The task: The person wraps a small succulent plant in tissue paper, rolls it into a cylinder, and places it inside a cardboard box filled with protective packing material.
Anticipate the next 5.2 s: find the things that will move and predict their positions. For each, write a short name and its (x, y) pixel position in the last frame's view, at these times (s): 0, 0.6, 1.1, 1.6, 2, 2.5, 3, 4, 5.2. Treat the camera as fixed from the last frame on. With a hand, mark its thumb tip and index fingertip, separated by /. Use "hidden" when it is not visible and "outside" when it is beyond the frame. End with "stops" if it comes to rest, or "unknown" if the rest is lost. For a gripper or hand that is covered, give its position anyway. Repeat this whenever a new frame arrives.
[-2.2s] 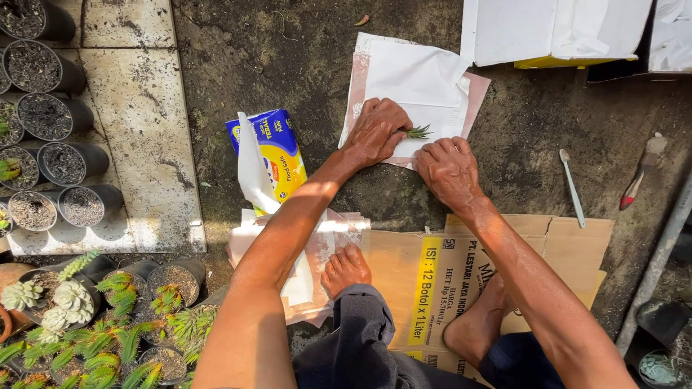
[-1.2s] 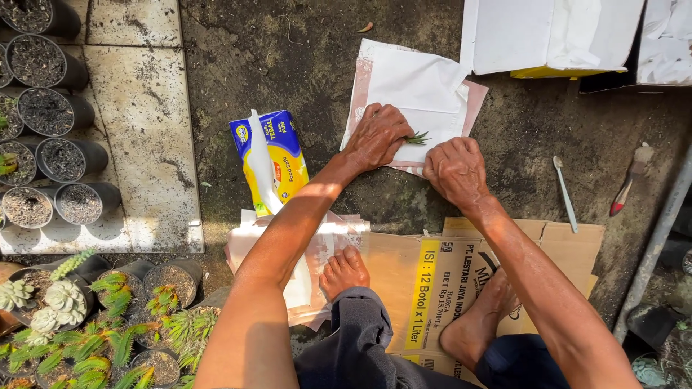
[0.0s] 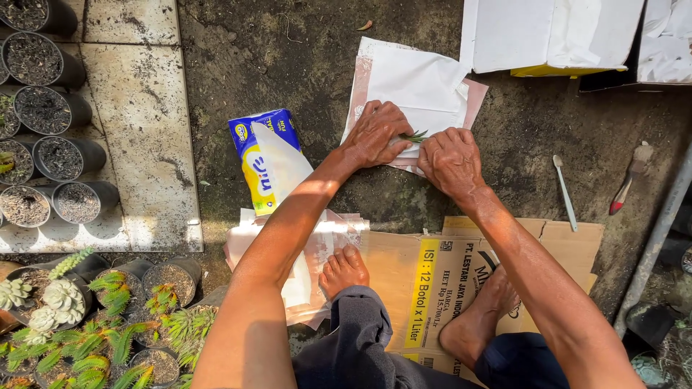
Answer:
right hand: (422, 146)/(429, 149) (423, 146)/(427, 141) (417, 164)/(418, 153) (411, 174)/(413, 162) (415, 174)/(421, 156) (410, 179)/(415, 161) (407, 180)/(430, 155) (421, 141)/(425, 139) (424, 134)/(432, 134)

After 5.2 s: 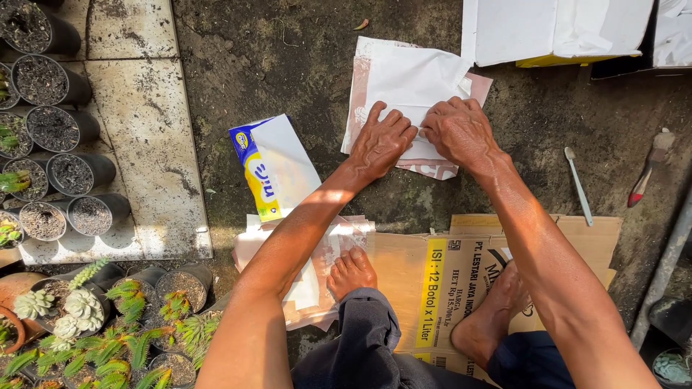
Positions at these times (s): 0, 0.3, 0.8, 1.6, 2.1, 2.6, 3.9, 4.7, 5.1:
left hand: (410, 143)/(411, 132) (407, 135)/(408, 130) (406, 134)/(409, 132) (407, 136)/(409, 128) (407, 130)/(405, 121) (408, 126)/(398, 122) (399, 162)/(403, 149) (409, 159)/(405, 155) (400, 163)/(411, 154)
right hand: (425, 133)/(433, 132) (445, 126)/(450, 124) (429, 140)/(429, 120) (418, 137)/(421, 129) (424, 132)/(424, 123) (423, 127)/(429, 125) (416, 125)/(422, 120) stops

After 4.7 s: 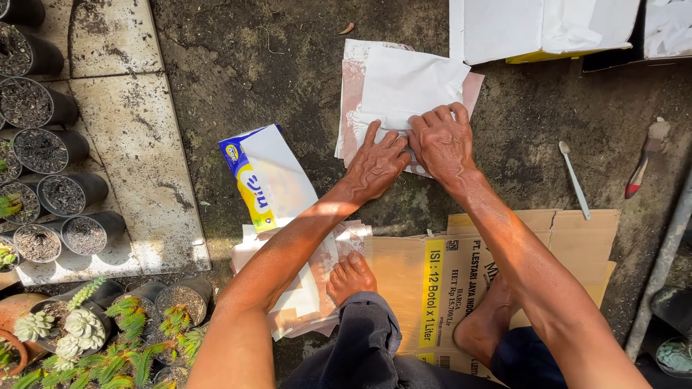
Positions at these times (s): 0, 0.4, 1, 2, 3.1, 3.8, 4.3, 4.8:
white tissue wrapping sheet: (411, 94) (411, 93) (413, 89) (413, 88) (414, 85) (412, 83) stops
left hand: (403, 163)/(399, 159) (394, 166)/(405, 157) (394, 129)/(400, 116) (399, 162)/(399, 142) (397, 161)/(399, 158) (392, 163)/(399, 161) (393, 163)/(398, 161) (401, 158)/(395, 159)
right hand: (410, 131)/(414, 124) (411, 128)/(416, 121) (413, 124)/(418, 116) (414, 119)/(413, 110) (416, 111)/(417, 107) (416, 106)/(417, 92) (415, 101)/(418, 92) (417, 95)/(421, 85)

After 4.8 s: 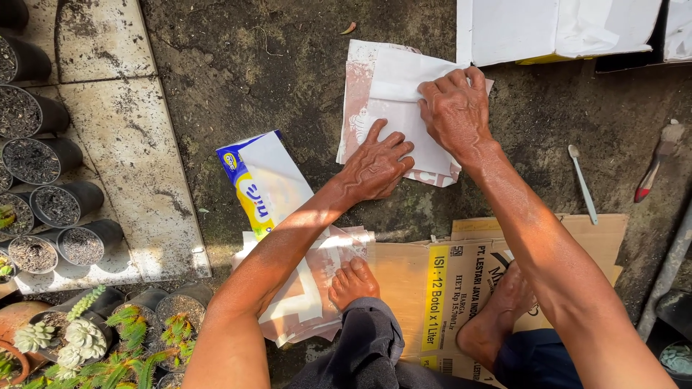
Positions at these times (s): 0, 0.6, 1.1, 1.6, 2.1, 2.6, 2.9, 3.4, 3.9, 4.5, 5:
white tissue wrapping sheet: (417, 82) (417, 77) (417, 74) (418, 70) (420, 68) (425, 58) (431, 58) (428, 61) (429, 55) (432, 13) outside
left hand: (405, 165)/(399, 166) (416, 166)/(403, 163) (414, 167)/(403, 162) (417, 163)/(404, 161) (415, 117)/(415, 108) (415, 76)/(418, 63) (416, 55)/(417, 63) (403, 65)/(398, 69) (405, 69)/(399, 58) (410, 39)/(400, 32) outside
right hand: (423, 100)/(426, 89) (429, 78)/(430, 82) (421, 95)/(427, 79) (432, 81)/(427, 72) (426, 84)/(426, 69) (431, 76)/(431, 61) (434, 70)/(435, 51) (393, 168)/(421, 119) (391, 160)/(386, 141) (389, 161)/(386, 145) (376, 182)/(385, 137)

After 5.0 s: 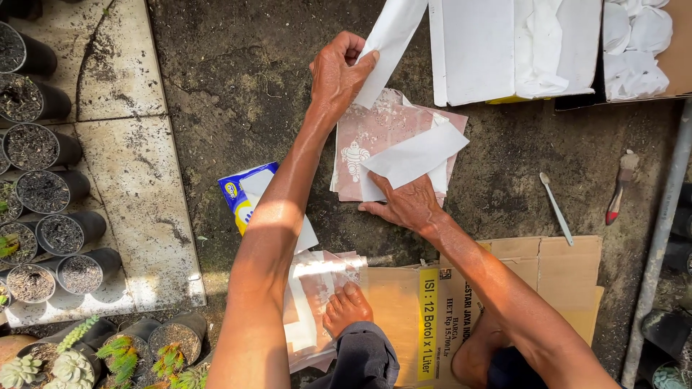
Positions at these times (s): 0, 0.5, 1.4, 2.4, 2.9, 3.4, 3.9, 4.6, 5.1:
white tissue wrapping sheet: (389, 41) (386, 58) (384, 58) (490, 95) (502, 113) (513, 123) (516, 136) (543, 149) (576, 146)
left hand: (374, 53)/(365, 54) (372, 73)/(370, 74) (373, 70)/(368, 73) (478, 121)/(464, 120) (482, 128)/(467, 127) (505, 141)/(492, 136) (511, 155)/(498, 147) (531, 178)/(519, 168) (536, 171)/(540, 158)
right hand: (364, 209)/(371, 167) (367, 181)/(381, 167) (352, 166)/(365, 156) (510, 146)/(510, 118) (515, 159)/(522, 127) (512, 147)/(524, 120) (518, 156)/(528, 126) (535, 161)/(537, 145) (576, 158)/(574, 140)

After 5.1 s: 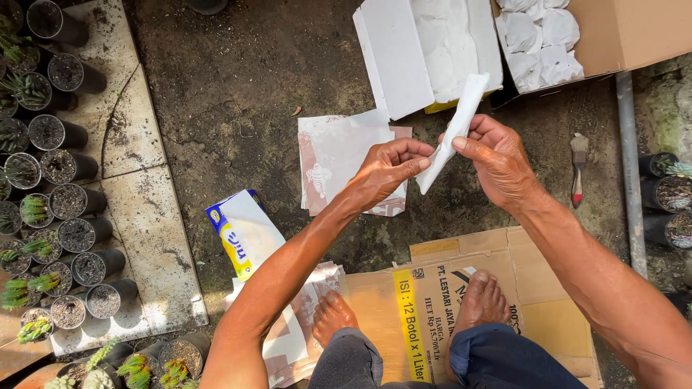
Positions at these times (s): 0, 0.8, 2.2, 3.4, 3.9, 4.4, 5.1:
white tissue wrapping sheet: (454, 133) (455, 136) (452, 171) (440, 176) (436, 173) (439, 174) (446, 177)
left hand: (428, 159)/(434, 148) (454, 162)/(448, 124) (448, 179)/(457, 168) (436, 169)/(424, 152) (437, 170)/(424, 152) (438, 172)/(423, 145) (439, 182)/(435, 163)
right hand: (452, 142)/(453, 128) (450, 141)/(454, 136) (462, 150)/(444, 146) (452, 148)/(443, 132) (443, 160)/(439, 131) (440, 160)/(432, 139) (460, 196)/(433, 143)

